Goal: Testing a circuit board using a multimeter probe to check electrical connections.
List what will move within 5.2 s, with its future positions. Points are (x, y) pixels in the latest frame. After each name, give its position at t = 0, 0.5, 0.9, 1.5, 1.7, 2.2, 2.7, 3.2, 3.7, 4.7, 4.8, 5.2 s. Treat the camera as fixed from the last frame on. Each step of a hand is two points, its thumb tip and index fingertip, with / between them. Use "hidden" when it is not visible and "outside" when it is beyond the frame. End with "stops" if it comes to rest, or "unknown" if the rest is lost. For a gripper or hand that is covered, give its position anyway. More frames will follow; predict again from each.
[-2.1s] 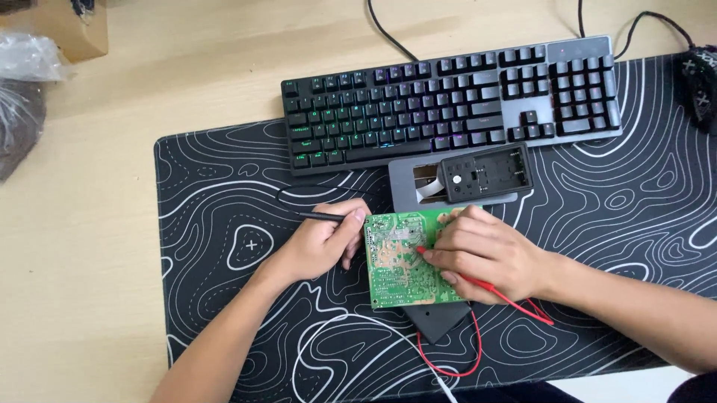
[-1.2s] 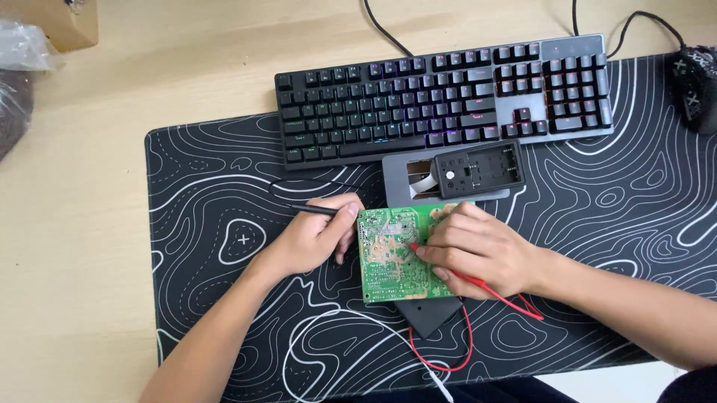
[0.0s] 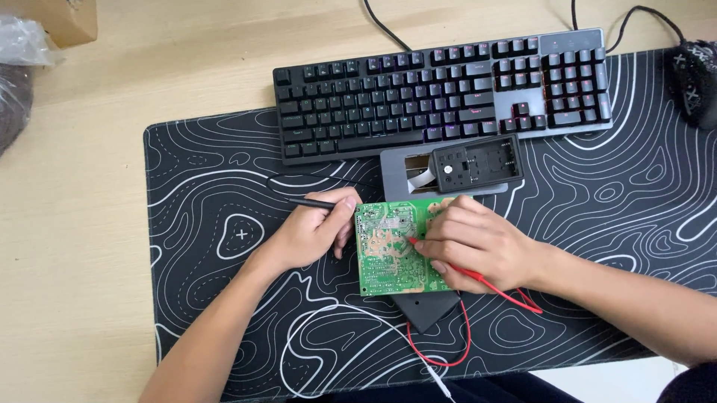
red multimeter probe: (450, 264) (455, 271) (453, 266) (456, 272) (456, 272) (454, 272) (455, 275) (447, 268) (441, 261) (441, 252) stops
left hand: (352, 198)/(349, 231) (352, 198)/(348, 233) (352, 198)/(350, 231) (351, 198)/(350, 231) (351, 198)/(352, 230) (351, 197)/(352, 230) (352, 199)/(351, 231) (349, 200)/(363, 219) (349, 200)/(365, 221) (349, 199)/(368, 216) (350, 199)/(369, 217) (351, 197)/(360, 224)
right hand: (434, 260)/(419, 254) (441, 264)/(425, 259) (437, 261)/(421, 255) (441, 265)/(424, 260) (439, 264)/(423, 259) (437, 265)/(420, 260) (438, 267)/(420, 263) (427, 262)/(412, 258) (422, 257)/(408, 249) (423, 253)/(408, 242) stops

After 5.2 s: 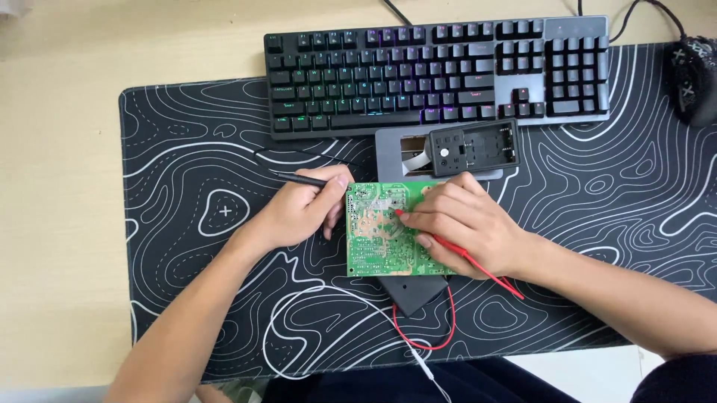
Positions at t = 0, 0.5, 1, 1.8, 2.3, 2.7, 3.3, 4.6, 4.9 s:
red multimeter probe: (435, 237) (433, 240) (432, 239) (435, 239) (447, 248) (459, 259) (479, 247) (489, 207) (478, 203)
right hand: (417, 237)/(403, 226) (417, 238)/(399, 228) (416, 237)/(398, 228) (418, 236)/(403, 227) (435, 245)/(420, 239) (447, 256)/(438, 252) (462, 241)/(462, 251) (462, 204)/(453, 209) (452, 199)/(448, 203)

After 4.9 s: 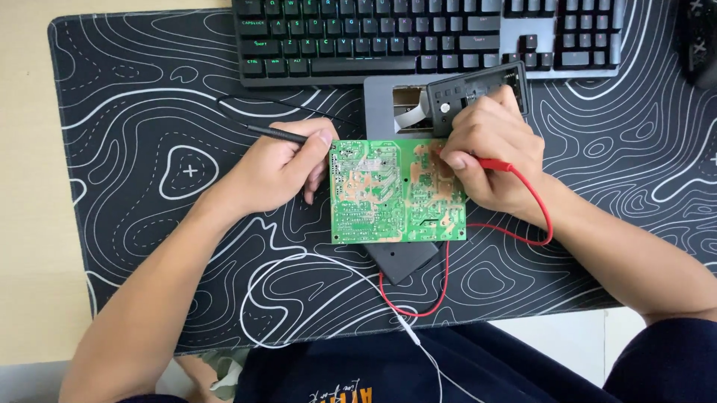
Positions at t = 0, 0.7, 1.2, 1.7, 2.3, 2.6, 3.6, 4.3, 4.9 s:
red multimeter probe: (479, 162) (480, 165) (481, 176) (477, 190) (470, 212) (462, 249) (462, 232) (458, 234) (450, 230)
left hand: (324, 132)/(330, 170) (326, 134)/(335, 167) (326, 133)/(341, 163) (326, 132)/(335, 167) (326, 130)/(332, 168) (326, 132)/(337, 165) (325, 132)/(338, 166) (326, 135)/(343, 162) (325, 134)/(343, 162)
right hand: (451, 157)/(445, 163) (458, 151)/(455, 170) (461, 158)/(462, 179) (454, 176)/(457, 195) (450, 202)/(455, 211) (439, 241)/(449, 239) (438, 224)/(448, 232) (430, 225)/(432, 232) (414, 223)/(416, 225)

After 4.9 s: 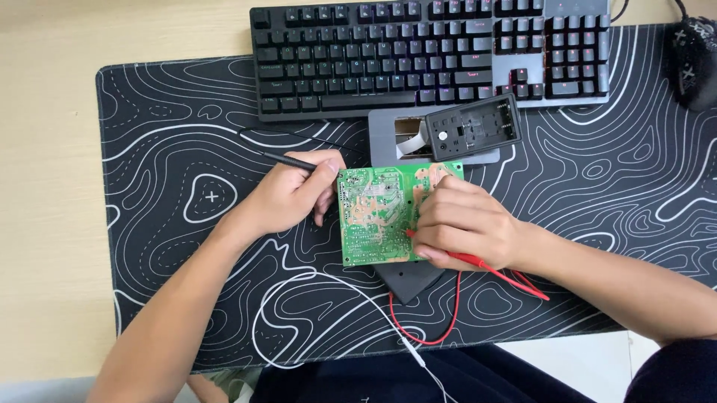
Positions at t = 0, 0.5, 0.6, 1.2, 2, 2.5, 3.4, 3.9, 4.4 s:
left hand: (333, 164)/(350, 189) (332, 164)/(351, 183) (332, 165)/(352, 182) (332, 165)/(353, 182) (331, 165)/(355, 176) (331, 165)/(356, 174) (331, 165)/(354, 177) (332, 163)/(355, 175) (338, 157)/(330, 202)
right hand: (414, 245)/(417, 246) (411, 247)/(414, 247) (409, 248)/(413, 246) (410, 249)/(408, 248) (428, 275)/(406, 260) (425, 259)/(404, 258) (426, 246)/(407, 252) (423, 243)/(412, 250) (423, 243)/(413, 251)

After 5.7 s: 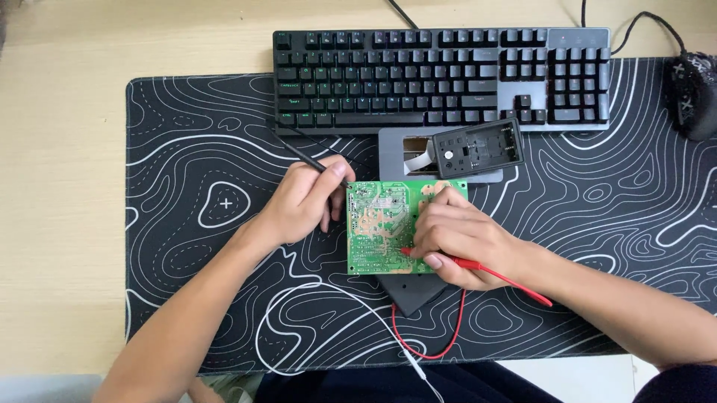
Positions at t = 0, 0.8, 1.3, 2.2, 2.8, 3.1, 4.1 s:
black multimeter probe: (311, 162) (322, 143) (323, 149) (322, 160) (332, 162) (343, 175) (339, 177)
left hand: (338, 164)/(353, 192) (343, 163)/(347, 173) (343, 168)/(353, 178) (347, 181)/(356, 180) (351, 190)/(359, 194) (355, 199)/(363, 199) (350, 194)/(366, 194)

